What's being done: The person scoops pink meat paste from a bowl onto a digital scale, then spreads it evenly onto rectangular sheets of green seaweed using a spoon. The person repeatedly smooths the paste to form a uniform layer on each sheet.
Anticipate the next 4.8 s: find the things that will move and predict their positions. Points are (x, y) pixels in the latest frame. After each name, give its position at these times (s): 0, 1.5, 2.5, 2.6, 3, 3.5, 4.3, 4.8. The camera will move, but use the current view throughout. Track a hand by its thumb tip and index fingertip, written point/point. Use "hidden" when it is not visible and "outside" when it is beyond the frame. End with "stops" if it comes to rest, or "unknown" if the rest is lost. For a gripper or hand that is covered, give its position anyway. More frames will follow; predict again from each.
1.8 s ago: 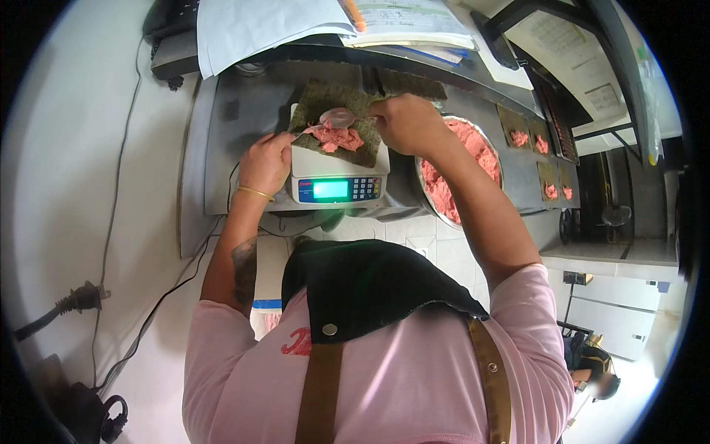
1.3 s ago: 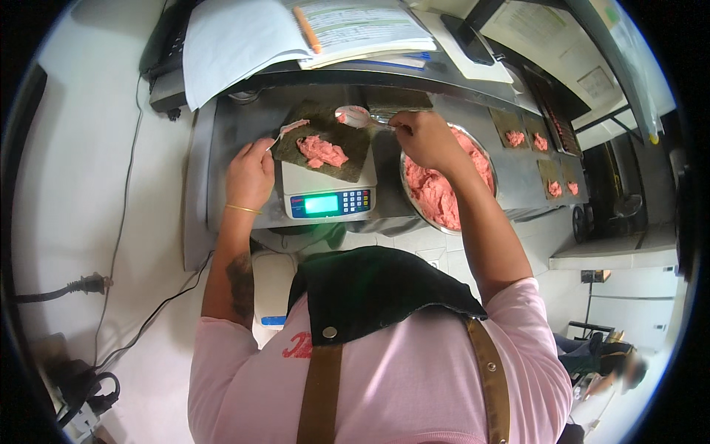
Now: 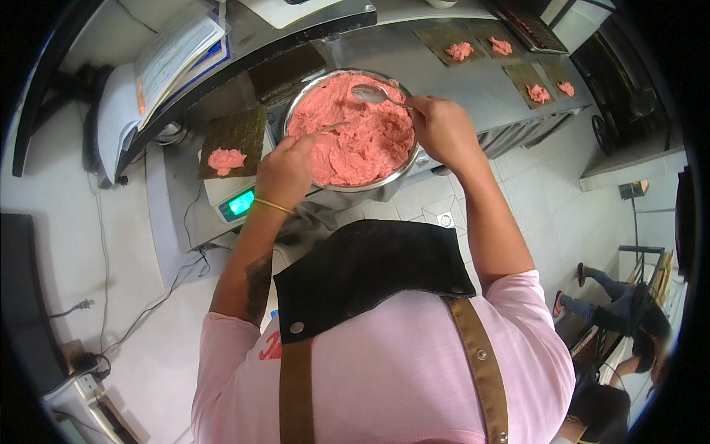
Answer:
metal spoon: (327, 129) (304, 161) (304, 161) (304, 161) (304, 161) (304, 161) hidden hidden
metal spoon: (384, 98) (420, 129) stops
seaweed sheet with pink paste: (232, 148) (231, 146) (208, 200) (208, 209) (192, 245) (491, 173) (484, 98) (478, 95)
left hand: (305, 151)/(314, 138) (230, 226)/(234, 225) (195, 232)/(218, 204) (199, 242)/(218, 209) (166, 282)/(183, 233) (429, 182)/(495, 157) (467, 88)/(485, 94) (459, 93)/(457, 100)
right hand: (417, 113)/(410, 106) (221, 204)/(216, 181) (216, 242)/(213, 229) (220, 262)/(217, 248) (316, 271)/(322, 247) (496, 305)/(503, 310) (534, 250)/(530, 258) (548, 215)/(547, 220)

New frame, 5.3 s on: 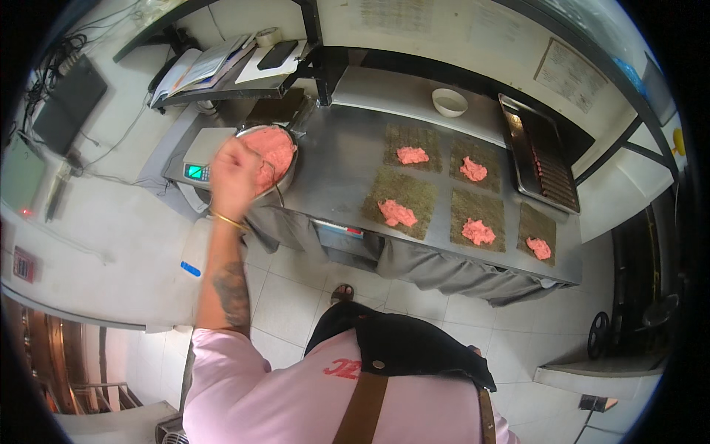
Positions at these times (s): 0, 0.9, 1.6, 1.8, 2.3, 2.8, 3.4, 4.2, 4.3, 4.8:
metal spoon: hidden hidden (215, 156) (231, 158) (271, 161) (490, 271) (545, 288) (529, 230) (532, 232) (536, 238)
left hand: (254, 150)/(243, 163) (190, 172)/(189, 165) (188, 179)/(189, 167) (212, 185)/(216, 185) (282, 182)/(293, 200) (429, 281)/(425, 279) (511, 289)/(524, 265) (512, 273)/(506, 254) (509, 263)/(505, 251) (515, 256)/(511, 251)
right hand: (456, 348)/(460, 354) (410, 272)/(413, 272) (303, 210)/(304, 202) (247, 181)/(248, 176) (267, 180)/(271, 186) (498, 295)/(499, 286) (554, 302)/(556, 295) (545, 239)/(541, 230) (551, 237)/(544, 232) (555, 236)/(548, 234)

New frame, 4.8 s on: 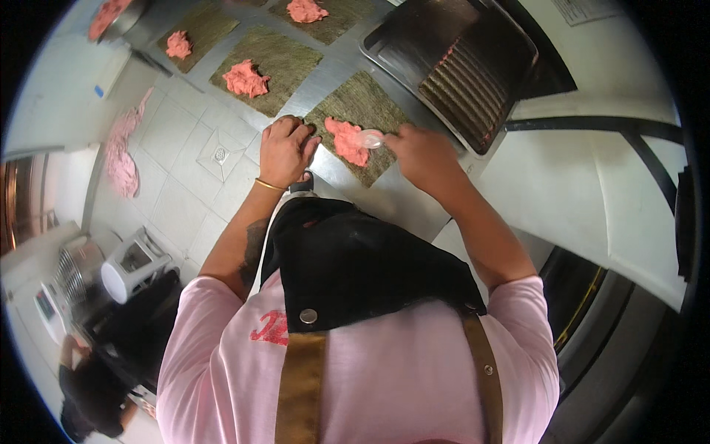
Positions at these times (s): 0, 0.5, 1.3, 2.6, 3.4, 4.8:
metal spoon: (379, 140) (370, 133) (352, 142) (329, 116) (342, 134) (387, 112)
seaweed sheet with pink paste: (358, 128) (353, 127) (361, 135) (365, 135) (377, 136) (370, 143)
left hand: (316, 139)/(310, 129) (390, 203)/(372, 167) (415, 202)/(407, 154) (430, 189)/(422, 142) (430, 189)/(421, 144) (339, 90)/(350, 83)
right hand: (399, 149)/(390, 141) (398, 135)/(382, 128) (382, 135)/(369, 132) (352, 96)/(345, 105) (348, 121)/(351, 114) (417, 113)/(399, 107)

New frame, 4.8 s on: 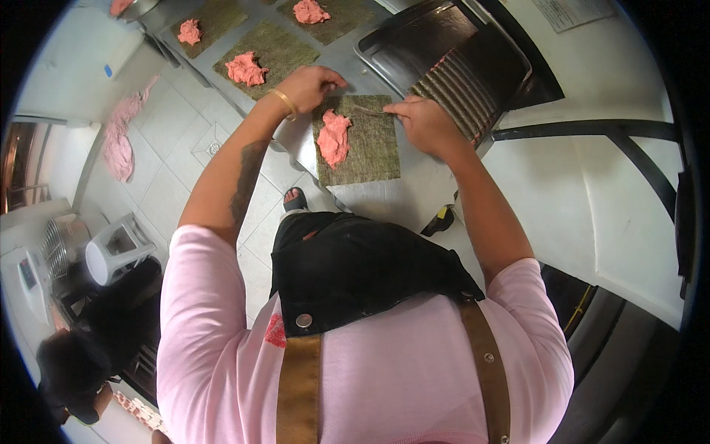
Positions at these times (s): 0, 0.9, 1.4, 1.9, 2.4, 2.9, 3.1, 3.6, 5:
metal spoon: (375, 111) (360, 161) (360, 174) (360, 170) (362, 174) (403, 131) (398, 116) (360, 143) (357, 111)
left hand: (332, 88)/(343, 83) (339, 104)/(354, 108) (340, 104)/(352, 108) (338, 104)/(352, 107) (339, 105)/(352, 108) (384, 154)/(378, 143) (371, 166)/(350, 141) (420, 200)/(404, 158) unknown
right hand: (404, 113)/(387, 107) (388, 159)/(373, 158) (392, 167)/(371, 167) (392, 160)/(370, 162) (393, 168)/(375, 168) (427, 129)/(420, 125) (425, 117)/(419, 111) (390, 142)/(384, 137) (377, 106)/(374, 105)

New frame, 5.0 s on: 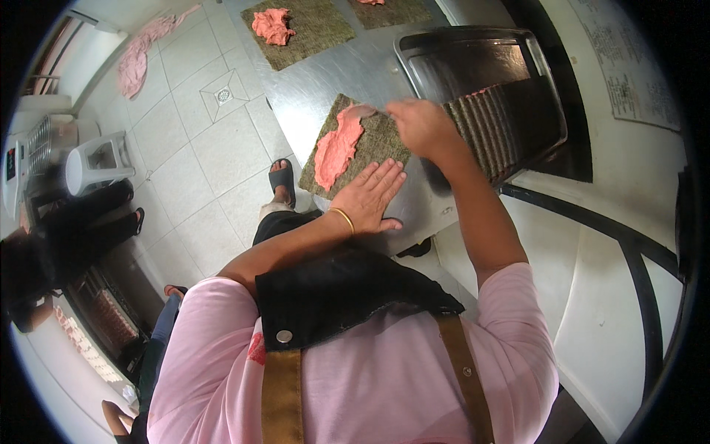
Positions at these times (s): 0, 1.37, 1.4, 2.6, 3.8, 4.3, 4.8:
metal spoon: (372, 110) (375, 111) (378, 105) (395, 131) (411, 132) (405, 137) (357, 128)
seaweed sheet with pink paste: hidden (353, 149) (352, 148) hidden (347, 157) (336, 146) (328, 145)
right hand: (395, 112)/(392, 110) (399, 121)/(395, 118) (405, 114)/(401, 110) (426, 148)/(417, 138) (437, 150)/(432, 142) (428, 161)/(418, 141) (379, 147)/(366, 131)

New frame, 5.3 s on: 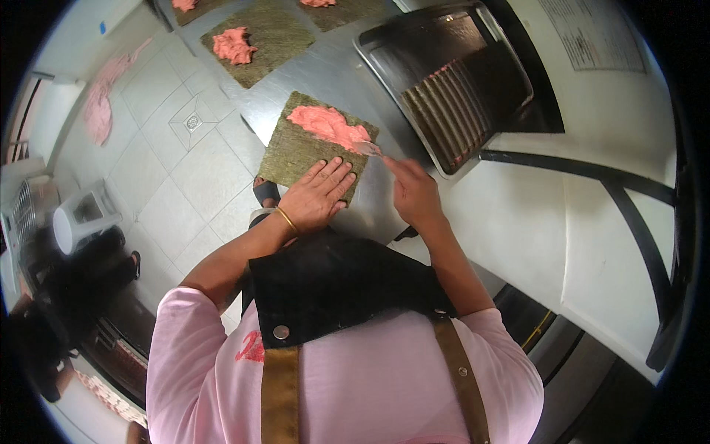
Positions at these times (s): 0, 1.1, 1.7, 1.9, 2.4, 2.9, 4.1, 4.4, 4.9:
metal spoon: (376, 153) (366, 133) (375, 140) (385, 140) (394, 134) (334, 118) (377, 162) (358, 179) (374, 173)
left hand: (340, 205)/(352, 175) (338, 208)/(353, 178) (338, 207)/(352, 177) (337, 207)/(352, 177) (330, 214)/(344, 187) (307, 165)/(297, 119) unknown
right hand: (399, 178)/(386, 158) (387, 157)/(376, 139) (395, 167)/(385, 149) (404, 165)/(395, 149) (416, 146)/(406, 137) (354, 111)/(347, 113) (406, 166)/(394, 162) (382, 184)/(371, 181) (399, 182)/(388, 178)

